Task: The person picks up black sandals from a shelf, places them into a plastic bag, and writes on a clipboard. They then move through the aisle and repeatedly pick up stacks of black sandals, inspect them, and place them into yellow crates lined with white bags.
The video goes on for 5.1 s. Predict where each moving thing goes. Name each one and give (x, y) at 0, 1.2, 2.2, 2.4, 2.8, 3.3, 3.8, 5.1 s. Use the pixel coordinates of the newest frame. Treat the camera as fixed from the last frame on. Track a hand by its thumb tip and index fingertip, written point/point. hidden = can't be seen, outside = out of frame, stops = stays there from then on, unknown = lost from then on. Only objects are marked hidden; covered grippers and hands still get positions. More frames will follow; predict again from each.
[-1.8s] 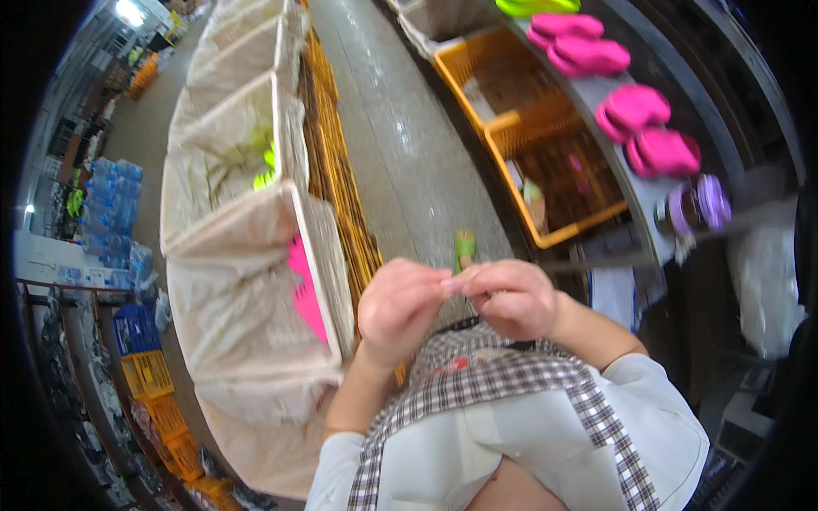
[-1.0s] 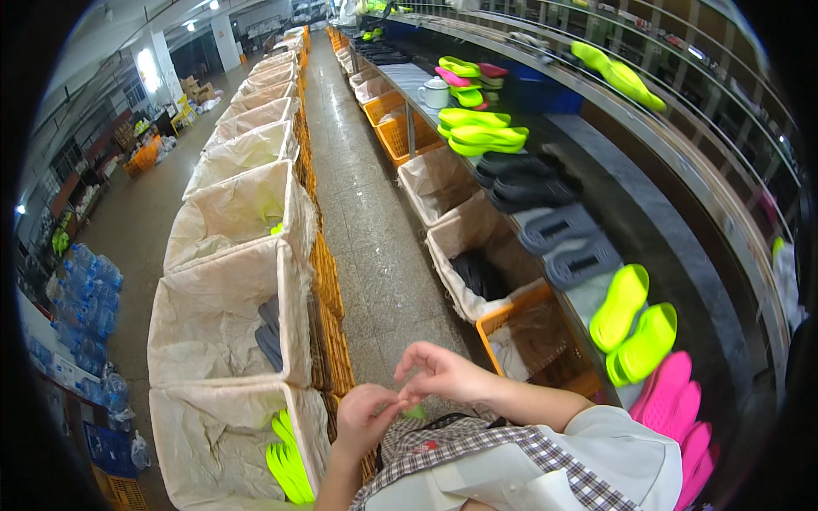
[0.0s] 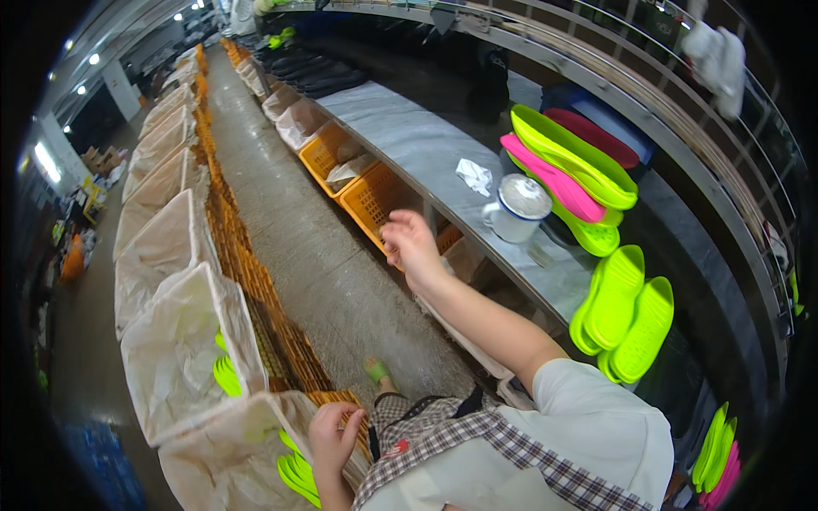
stack of black sandal soles: (488, 87) (516, 122) (332, 74) (330, 71) (326, 76) (304, 69) stops
pair of black sandal soles: hidden hidden (484, 97) (421, 102) (348, 79) (339, 82) hidden hidden
left hand: (361, 414)/(353, 413) (301, 177)/(302, 174) (330, 102)/(338, 104) (328, 95)/(338, 95) (320, 89)/(329, 87) (305, 87)/(316, 84) (306, 92)/(312, 91) (303, 96)/(313, 94)
right hand: (387, 229)/(392, 214) (499, 117)/(526, 126) (485, 111)/(488, 115) (418, 113)/(430, 108) (341, 102)/(356, 99) (338, 96)/(349, 96) (368, 88)/(378, 88) (379, 128)/(390, 129)

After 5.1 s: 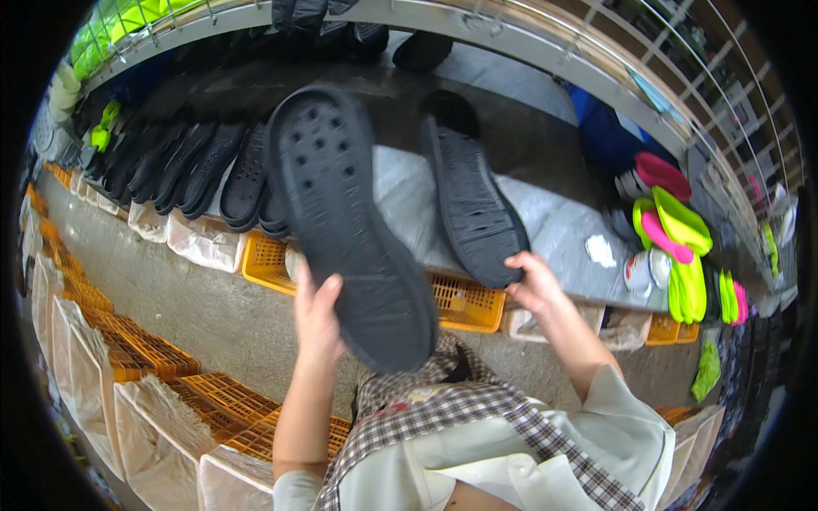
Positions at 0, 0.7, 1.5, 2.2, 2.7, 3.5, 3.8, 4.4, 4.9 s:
stack of black sandal soles: (348, 233) (394, 253) (377, 244) (279, 287) (244, 320) (243, 326) (251, 347) (279, 377) (288, 374)
single black sandal sole: (470, 192) (458, 233) (444, 233) (373, 230) (334, 248) (332, 236) (344, 242) (315, 305) (329, 305)
left hand: (338, 278)/(322, 246) (360, 290)/(363, 252) (320, 270)/(345, 250) (240, 342)/(263, 301) (227, 375)/(235, 329) (208, 377)/(210, 342) unknown
right hand: (508, 258)/(502, 242) (455, 332)/(476, 271) (448, 268)/(443, 218) unknown

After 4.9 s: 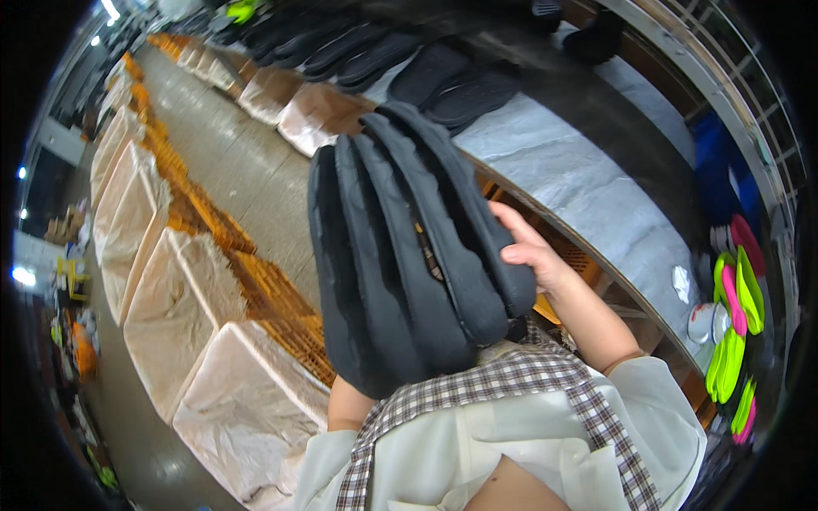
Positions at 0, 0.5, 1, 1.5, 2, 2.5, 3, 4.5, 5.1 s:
stack of black sandal soles: (412, 249) (404, 254) (397, 258) (391, 262) (354, 319) (295, 333) (265, 298) (163, 127) (141, 120)
single black sandal sole: (476, 204) (544, 181) (574, 173) (570, 170) (570, 170) (570, 170) (570, 170) hidden hidden
right hand: (497, 255)/(473, 206) (583, 207)/(541, 183) (593, 188)/(597, 181) (439, 251)/(433, 208) (381, 290)/(368, 257) (282, 297)/(291, 266) (249, 271)/(275, 251) (159, 117)/(164, 135) (159, 81)/(161, 83)

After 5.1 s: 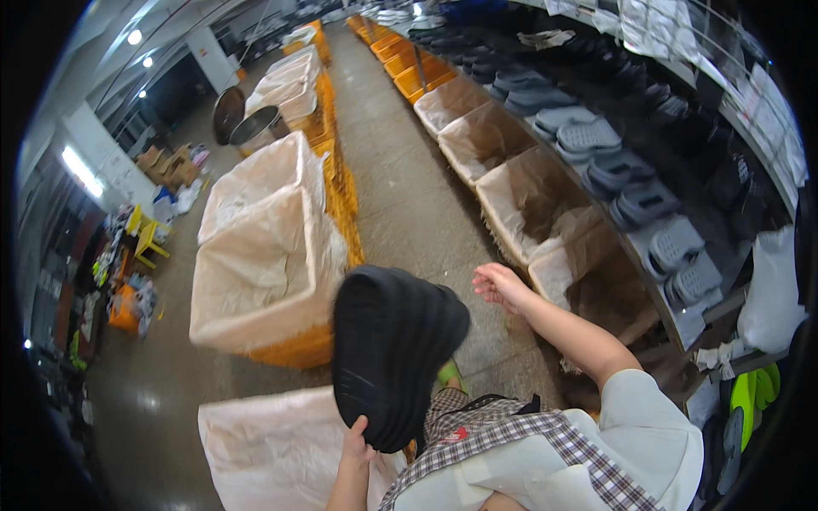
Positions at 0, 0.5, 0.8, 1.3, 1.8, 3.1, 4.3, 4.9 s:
stack of black sandal soles: (390, 351) (308, 177) (266, 141) (253, 121) hidden hidden (481, 169) (537, 375)
left hand: (362, 414)/(373, 398) (305, 224)/(321, 209) (261, 168)/(264, 177) (236, 129)/(227, 130) (244, 151)/(239, 148) (268, 107)/(263, 98) (455, 158)/(456, 167) (526, 308)/(513, 325)
right hand: (477, 272)/(476, 277) (469, 225)/(469, 230) (445, 177)/(446, 179) (437, 170)/(442, 171) (401, 164)/(406, 170) (425, 182)/(428, 189) (379, 261)/(383, 268) (372, 323)/(376, 332)

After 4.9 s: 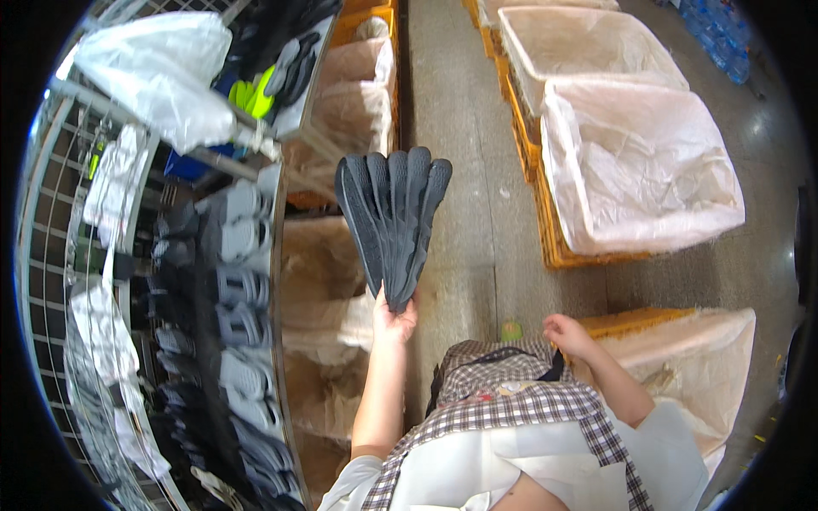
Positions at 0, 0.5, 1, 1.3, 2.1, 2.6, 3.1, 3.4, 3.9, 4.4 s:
stack of black sandal soles: (394, 220) (387, 51) (382, 15) (371, 12) outside outside outside outside outside outside
left hand: (380, 285)/(399, 276) (384, 114)/(397, 114) (374, 52)/(384, 52) (364, 40)/(372, 40) outside outside outside outside outside/(488, 1) outside
right hand: (545, 334)/(545, 325) (502, 163)/(503, 159) (499, 53)/(498, 54) (480, 12)/(478, 11) outside outside outside outside outside outside

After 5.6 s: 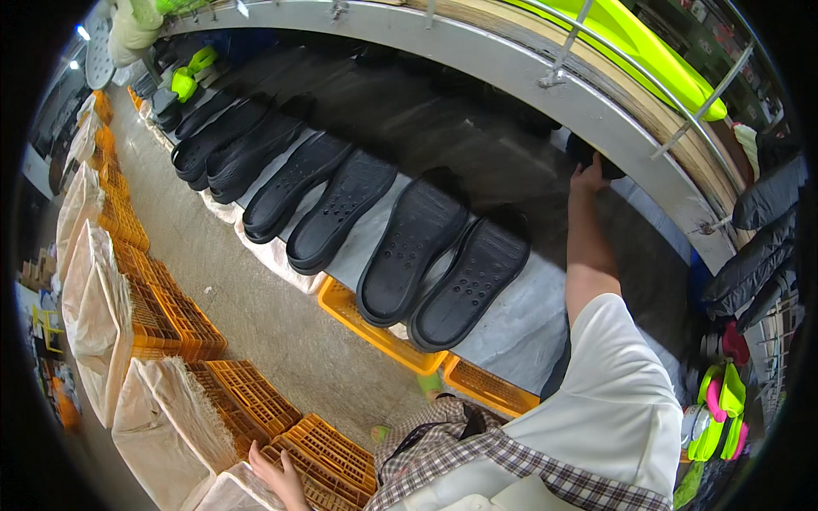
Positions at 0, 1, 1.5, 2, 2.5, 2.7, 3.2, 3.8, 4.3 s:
stack of black sandal soles: (594, 153) (598, 150) (606, 154) (604, 364) (266, 509) (213, 485) (208, 499) outside outside
left hand: (282, 455)/(251, 442) (325, 466)/(305, 454) (326, 462)/(307, 449) (358, 437)/(345, 410) (269, 485)/(259, 417) (212, 481)/(220, 431) (215, 481)/(214, 462) (265, 481)/(272, 460) (274, 477)/(281, 455)
right hand: (596, 152)/(608, 169) (594, 152)/(593, 156) (613, 160)/(609, 163) (645, 377)/(625, 366) (395, 489)/(394, 453) (338, 494)/(324, 466) outside/(300, 510) (313, 500)/(309, 457) (338, 502)/(327, 460)

